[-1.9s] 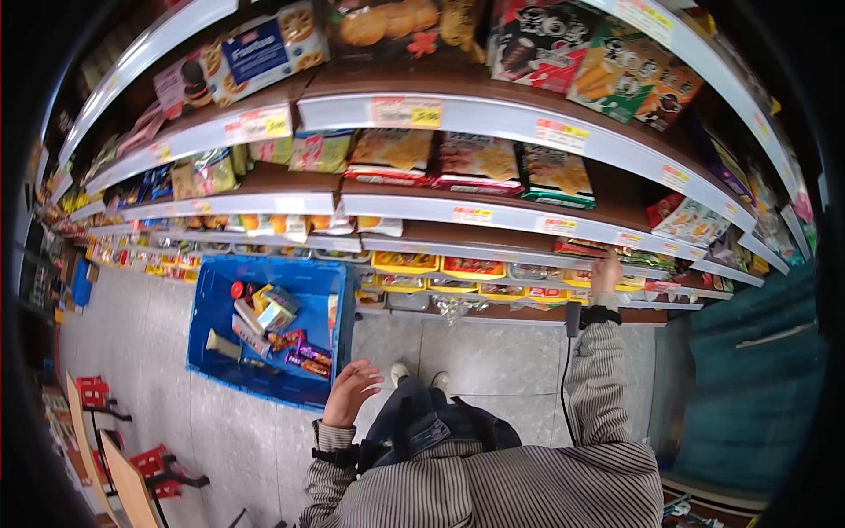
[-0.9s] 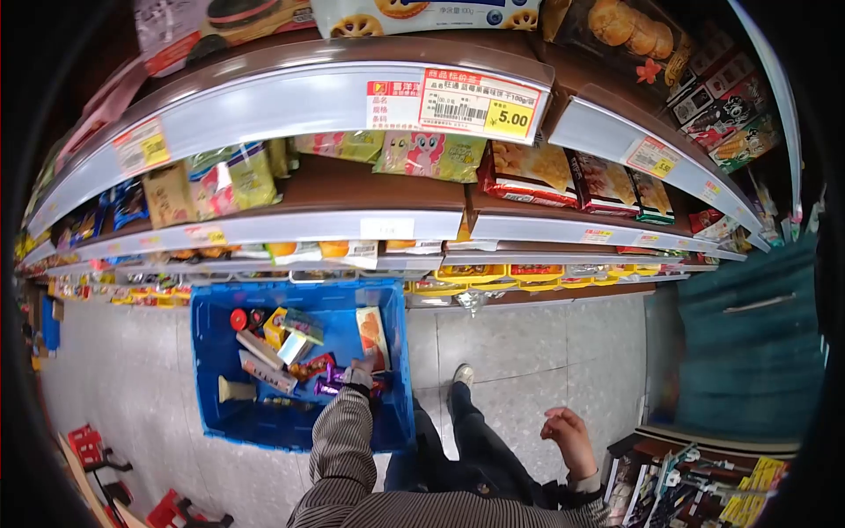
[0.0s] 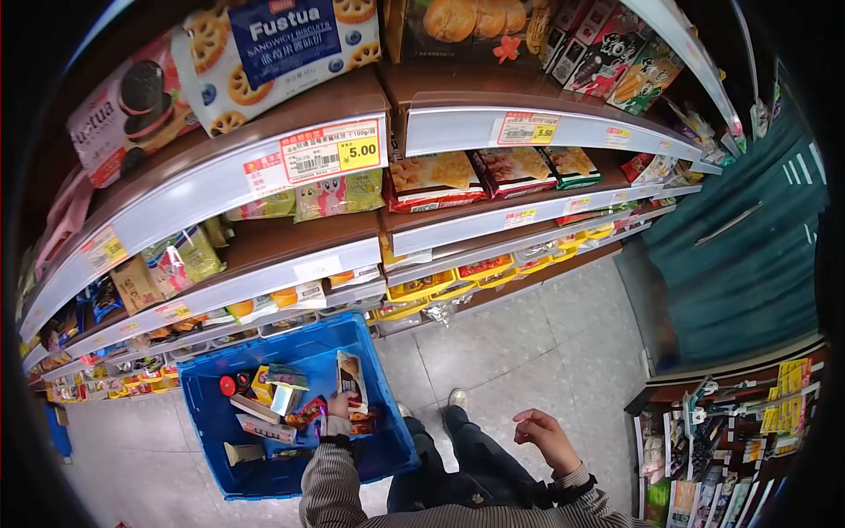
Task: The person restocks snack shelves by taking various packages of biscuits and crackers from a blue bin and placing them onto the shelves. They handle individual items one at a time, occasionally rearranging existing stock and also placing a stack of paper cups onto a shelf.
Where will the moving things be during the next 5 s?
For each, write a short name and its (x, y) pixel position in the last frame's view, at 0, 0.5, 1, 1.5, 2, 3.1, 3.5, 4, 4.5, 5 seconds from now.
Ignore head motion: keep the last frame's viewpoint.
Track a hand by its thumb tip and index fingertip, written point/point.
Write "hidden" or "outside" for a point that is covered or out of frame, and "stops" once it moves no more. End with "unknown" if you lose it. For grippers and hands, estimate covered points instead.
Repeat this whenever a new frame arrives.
red and cream cracker pack: (351, 380) (439, 436) (509, 268) (462, 237) (480, 239) stops
green cartoon pony snack bag: (288, 378) (288, 378) (288, 378) (288, 378) (288, 378) (288, 378) (301, 394) (359, 442) (387, 373) (282, 206)
yellow-striped coconut biscuit box: (284, 400) (284, 400) (284, 400) (284, 400) (284, 400) (285, 398) (295, 410) (315, 424) (293, 458) (330, 481)
left hand: (352, 394)/(350, 391) (419, 477)/(421, 443) (420, 460)/(422, 447) (386, 472)/(389, 463) (348, 454)/(347, 446) (284, 383)/(280, 385) (288, 404)/(287, 401) (334, 468)/(324, 450) (306, 522)/(297, 515) outside/(278, 513)
right hand: (523, 425)/(516, 422) (488, 424)/(481, 384) (547, 263)/(541, 253) (495, 224)/(501, 218) (515, 260)/(517, 253) (505, 425)/(500, 414) (483, 424)/(478, 412) (390, 440)/(387, 421) (436, 369)/(439, 327) (309, 159)/(319, 137)

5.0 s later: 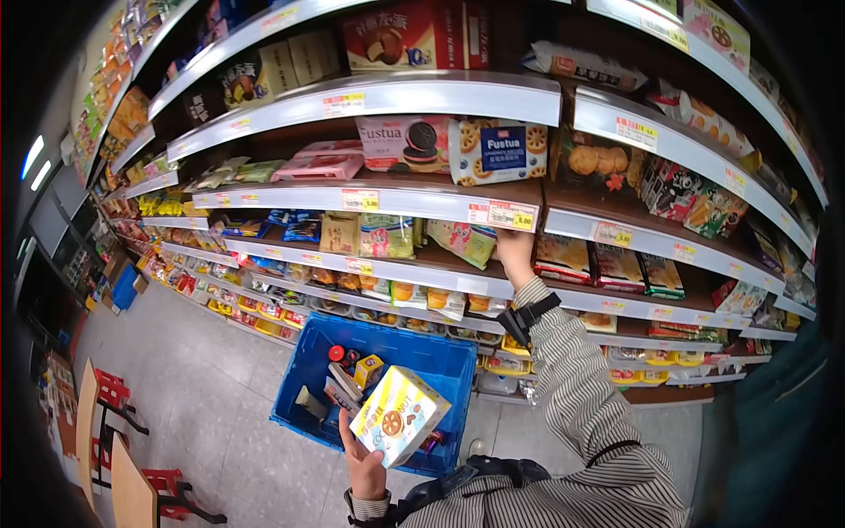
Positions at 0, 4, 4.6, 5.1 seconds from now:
left hand: (384, 452)/(345, 410) (613, 353)/(618, 342) (596, 411)/(604, 397) (574, 445)/(580, 429)

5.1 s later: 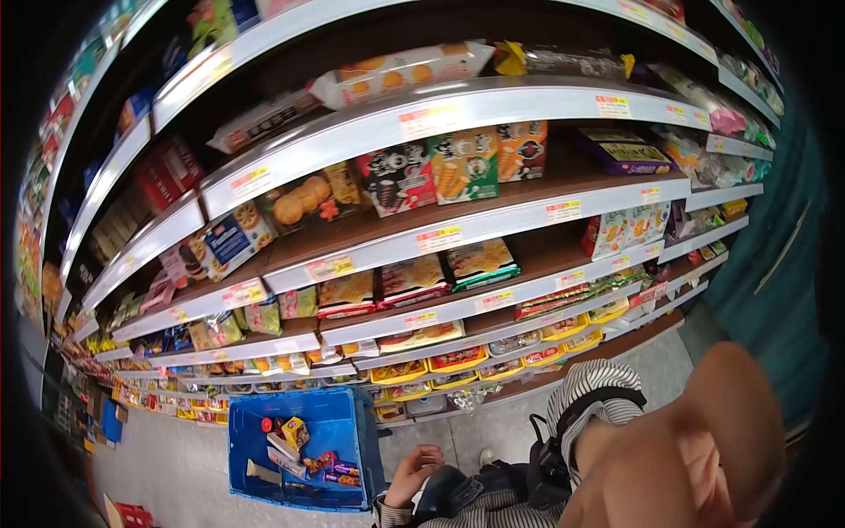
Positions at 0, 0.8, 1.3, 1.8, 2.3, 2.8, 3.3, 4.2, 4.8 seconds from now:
long cream plastic case: (283, 447) (283, 447) (283, 447) (283, 447) (283, 445) (265, 437) (230, 447) (234, 475) (279, 517)
white and blue biscuit pack: (288, 463) (288, 463) (288, 463) (288, 463) (288, 461) (274, 460) (233, 454) (211, 462) (255, 487)
left hand: (434, 468)/(437, 451) outside/(301, 522) (289, 486)/(291, 478) (273, 447)/(279, 456) (299, 448)/(300, 458) (268, 444)/(274, 446) (237, 478)/(232, 444) (201, 462)/(225, 452) (241, 491)/(277, 482)
right hand: (747, 450)/(715, 442) (341, 501)/(340, 498) (306, 463)/(306, 462) (280, 460)/(279, 459) unknown

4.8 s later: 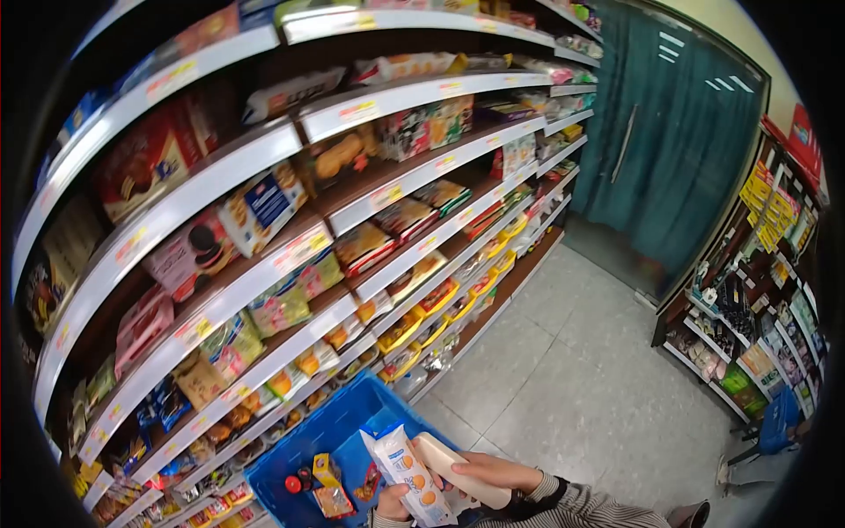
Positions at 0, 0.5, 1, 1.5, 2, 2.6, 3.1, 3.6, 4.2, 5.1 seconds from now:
long cream plastic case: (461, 471) (578, 370) (601, 290) (605, 221) (625, 189) (601, 154) (589, 122) (574, 102) stops
white and blue biscuit pack: (407, 475) (535, 376) (560, 281) (554, 202) (585, 164) (585, 147) (581, 141) (585, 139) (583, 143) (582, 148)
left hand: (404, 488)/(419, 451) (534, 375)/(533, 369) (555, 287)/(568, 283) (543, 199)/(560, 204) (579, 161)/(590, 166) (587, 146)/(593, 150) (586, 140)/(585, 141) (593, 138)/(590, 138) (592, 141)/(585, 142) (592, 141)/(574, 141)
right hand: (453, 465)/(444, 470) (592, 400)/(595, 362) (609, 311)/(615, 293) (607, 235)/(615, 226) (627, 197)/(633, 196) (606, 159)/(610, 158) (596, 126)/(597, 123) (574, 101)/(575, 95) (573, 102)/(575, 98) (595, 153)/(583, 145)

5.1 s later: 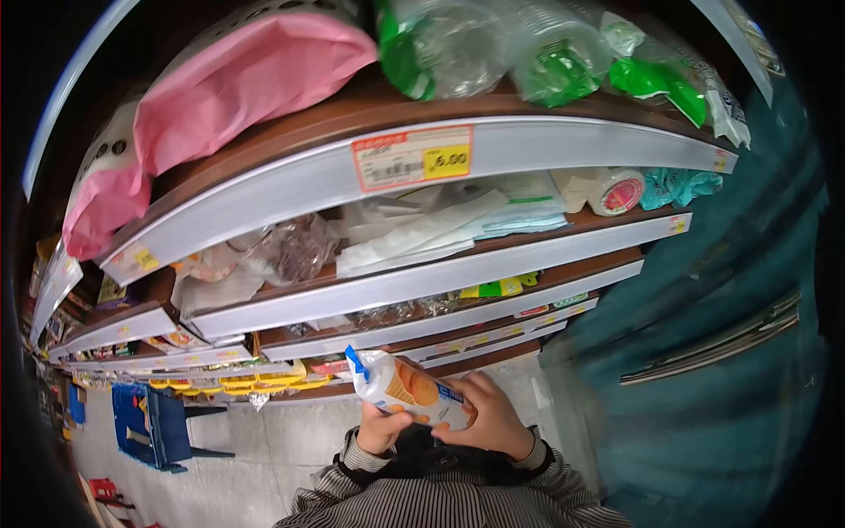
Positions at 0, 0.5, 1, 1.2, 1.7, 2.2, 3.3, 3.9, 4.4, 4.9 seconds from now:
white and blue biscuit pack: (409, 389) (306, 469) (248, 508) (221, 514) (156, 491) (132, 485) (29, 305) (35, 295) stops
left hand: (414, 422)/(398, 358) (287, 498)/(271, 453) outside/(258, 518) outside/(207, 515) (149, 500)/(153, 491) (128, 495)/(129, 489) (109, 452)/(109, 445) (114, 427)/(115, 423) (149, 410)/(144, 404) (137, 409)/(140, 409)
right hand: (440, 434)/(447, 377) (348, 483)/(332, 444) outside/(236, 507) outside/(221, 503) (162, 492)/(151, 479) (137, 494)/(127, 478) unknown

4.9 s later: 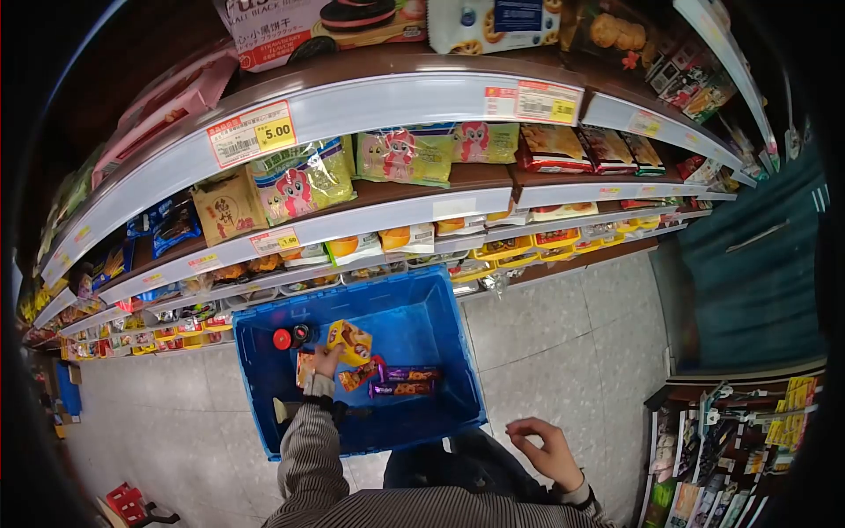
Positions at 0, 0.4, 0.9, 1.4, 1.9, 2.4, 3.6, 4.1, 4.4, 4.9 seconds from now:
yellow Q cake box: (350, 343) (429, 398) (496, 480) (512, 444) (573, 417) (671, 379) hidden hidden hidden hidden
left hand: (341, 345)/(330, 344) (386, 380)/(409, 367) (512, 440)/(518, 414) (489, 447)/(494, 415) (561, 427)/(560, 411) (665, 383)/(663, 362) unknown
right hand: (516, 439)/(512, 430) (517, 435)/(514, 404) (536, 499)/(514, 434) (532, 483)/(543, 414) (603, 442)/(600, 403) (683, 398)/(680, 372) unknown

